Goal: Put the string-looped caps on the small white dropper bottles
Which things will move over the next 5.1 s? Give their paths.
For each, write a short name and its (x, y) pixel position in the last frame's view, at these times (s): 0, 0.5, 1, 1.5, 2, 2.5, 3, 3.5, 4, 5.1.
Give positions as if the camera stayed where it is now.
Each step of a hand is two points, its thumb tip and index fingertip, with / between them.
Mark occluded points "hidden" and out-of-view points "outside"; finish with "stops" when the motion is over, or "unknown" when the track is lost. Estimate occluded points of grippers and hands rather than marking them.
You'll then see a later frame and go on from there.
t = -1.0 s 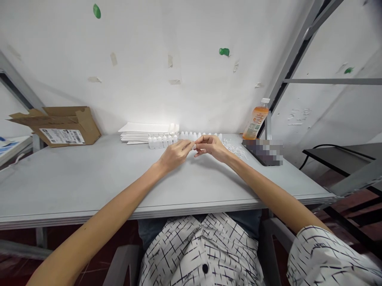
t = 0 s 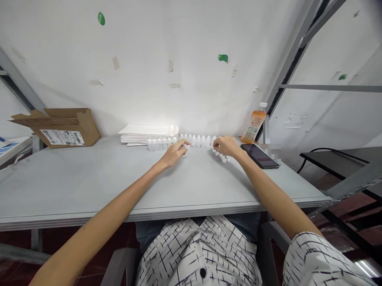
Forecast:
white string-looped cap: hidden (203, 143) (193, 144) (190, 149) (189, 150) (190, 152) (190, 151) (189, 153) hidden (188, 151)
left hand: (186, 150)/(191, 147) (192, 147)/(192, 146) (187, 138)/(183, 144) (188, 145)/(184, 148) (187, 143)/(184, 149) (187, 145)/(184, 151) (188, 143)/(183, 149) (189, 145)/(184, 151) (189, 146)/(186, 151) (185, 142)/(183, 148)
right hand: (218, 147)/(215, 149) (204, 143)/(204, 146) (195, 142)/(196, 145) (190, 149)/(190, 150) (188, 153)/(189, 151) (187, 150)/(193, 159) (187, 152)/(188, 152) (187, 150)/(195, 161) (187, 147)/(197, 160) (187, 146)/(194, 158)

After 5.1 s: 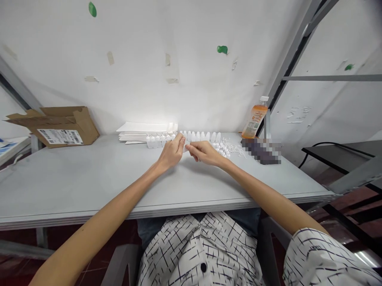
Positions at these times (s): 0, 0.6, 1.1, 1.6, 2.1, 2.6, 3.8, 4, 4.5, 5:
small white dropper bottle: (183, 149) (187, 149) (183, 143) (183, 142) (183, 143) (184, 142) (186, 142) (186, 143) (186, 143) (145, 121)
white string-looped cap: (187, 148) (190, 148) (189, 142) (189, 141) (190, 141) (190, 141) (189, 141) (189, 142) (190, 142) (150, 120)
left hand: (184, 139)/(182, 145) (187, 144)/(186, 149) (188, 141)/(185, 148) (188, 140)/(184, 148) (188, 141)/(185, 148) (188, 140)/(185, 148) (189, 141)/(186, 148) (189, 141)/(187, 148) (190, 143)/(186, 149) (153, 125)/(150, 124)
right hand: (186, 143)/(194, 155) (192, 142)/(191, 144) (194, 136)/(192, 138) (193, 137)/(192, 139) (193, 137)/(191, 139) (195, 134)/(192, 137) (191, 138)/(189, 141) (193, 137)/(192, 141) (193, 136)/(195, 141) (204, 127)/(204, 128)

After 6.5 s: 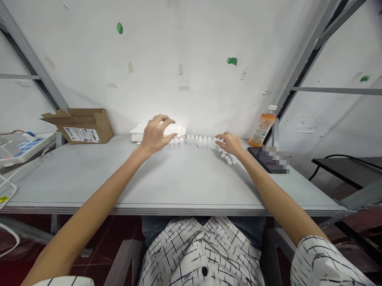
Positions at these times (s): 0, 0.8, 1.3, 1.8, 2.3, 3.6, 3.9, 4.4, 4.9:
small white dropper bottle: (218, 143) (197, 150) (193, 153) (193, 154) (193, 153) (194, 153) (194, 153) (195, 151) (196, 147)
left hand: (176, 133)/(174, 124) (200, 154)/(198, 156) (195, 157)/(196, 153) (196, 157)/(196, 153) (196, 156)/(196, 152) (198, 155)/(197, 158) (198, 155)/(198, 155) (195, 153)/(196, 152) (196, 149)/(198, 146)
right hand: (218, 142)/(216, 138) (203, 147)/(203, 148) (234, 144)/(232, 143) (231, 142)/(229, 141) (236, 131)/(236, 131) (200, 152)/(195, 152) (201, 152)/(196, 153) (197, 151)/(198, 151) (199, 146)/(201, 145)

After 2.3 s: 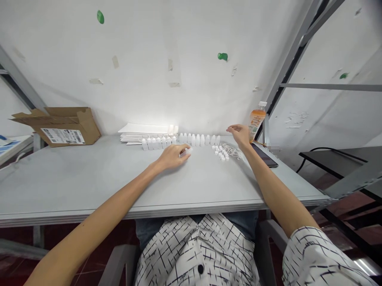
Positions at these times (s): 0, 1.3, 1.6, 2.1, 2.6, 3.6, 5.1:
left hand: (189, 155)/(189, 150) (191, 153)/(190, 156) (191, 153)/(192, 153) (188, 151)/(189, 150) (189, 147)/(191, 144) (191, 146)/(191, 148) (188, 153)/(190, 147)
right hand: (229, 128)/(228, 128) (193, 151)/(188, 150) (194, 150)/(189, 151) (190, 150)/(191, 149) (192, 144)/(194, 143) (193, 145)/(193, 142) (219, 141)/(219, 143)

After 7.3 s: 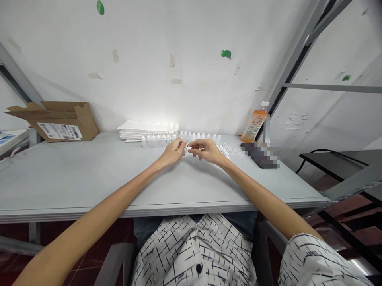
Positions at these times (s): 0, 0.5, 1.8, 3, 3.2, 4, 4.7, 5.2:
left hand: (187, 142)/(184, 148) (189, 145)/(184, 150) (189, 143)/(185, 150) (189, 144)/(185, 151) (189, 144)/(185, 152) (195, 149)/(188, 159) (195, 145)/(188, 151) (194, 144)/(188, 150)
right hand: (187, 150)/(187, 150) (186, 145)/(193, 155) (187, 150)/(191, 156) (187, 151)/(192, 158) (187, 152)/(195, 160) (195, 144)/(196, 145) (197, 140)/(196, 141) (196, 140)/(195, 141)

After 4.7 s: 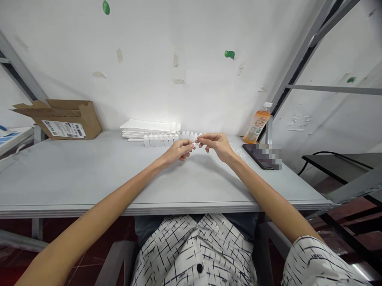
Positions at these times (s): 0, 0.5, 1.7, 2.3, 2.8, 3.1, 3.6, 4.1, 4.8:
small white dropper bottle: (189, 146) (189, 146) (189, 146) (187, 143) (188, 144) (189, 145) (188, 143) (185, 139) (134, 143)
white string-looped cap: (194, 145) (195, 145) (194, 145) (192, 142) (193, 143) (194, 144) (193, 142) (190, 137) (138, 142)
left hand: (197, 145)/(190, 150) (196, 144)/(190, 150) (197, 144)/(191, 150) (196, 141)/(189, 147) (197, 143)/(191, 149) (198, 143)/(192, 149) (198, 142)/(191, 149) (192, 137)/(189, 142) (142, 145)/(137, 144)

